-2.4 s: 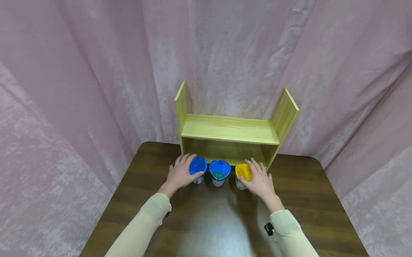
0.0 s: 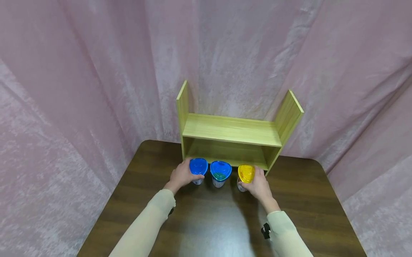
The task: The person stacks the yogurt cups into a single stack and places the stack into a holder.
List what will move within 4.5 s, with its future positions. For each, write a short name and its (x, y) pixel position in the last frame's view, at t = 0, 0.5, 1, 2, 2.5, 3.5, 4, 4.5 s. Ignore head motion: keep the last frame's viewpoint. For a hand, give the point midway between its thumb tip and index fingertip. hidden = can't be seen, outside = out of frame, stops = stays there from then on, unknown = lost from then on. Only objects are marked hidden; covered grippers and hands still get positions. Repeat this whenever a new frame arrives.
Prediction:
yogurt cup with yellow lid: (245, 176) (247, 170) (241, 162) (221, 153) (216, 153) (207, 154) (204, 154) (200, 155)
right hand: (245, 174) (247, 167) (240, 158) (220, 149) (216, 149) (206, 150) (203, 150) (199, 150)

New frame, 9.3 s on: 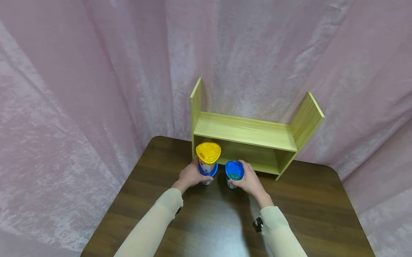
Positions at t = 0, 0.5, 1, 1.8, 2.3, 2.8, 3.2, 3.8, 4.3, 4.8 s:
yogurt cup with blue and green lid: (234, 173) (234, 168) (235, 167) (237, 161) (238, 158) (236, 153) (233, 147) (229, 140) (223, 133) (215, 134)
right hand: (232, 170) (231, 164) (233, 163) (236, 157) (237, 153) (234, 147) (231, 141) (227, 134) (221, 127) (214, 127)

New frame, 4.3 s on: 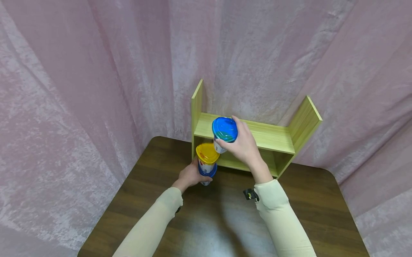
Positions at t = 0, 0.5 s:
yogurt cup with blue and green lid: (224, 133) (216, 134)

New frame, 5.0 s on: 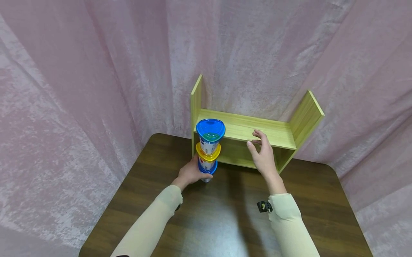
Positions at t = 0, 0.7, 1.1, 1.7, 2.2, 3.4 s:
right hand: (249, 135) (260, 137) (267, 138) (279, 139) (288, 141) (300, 147)

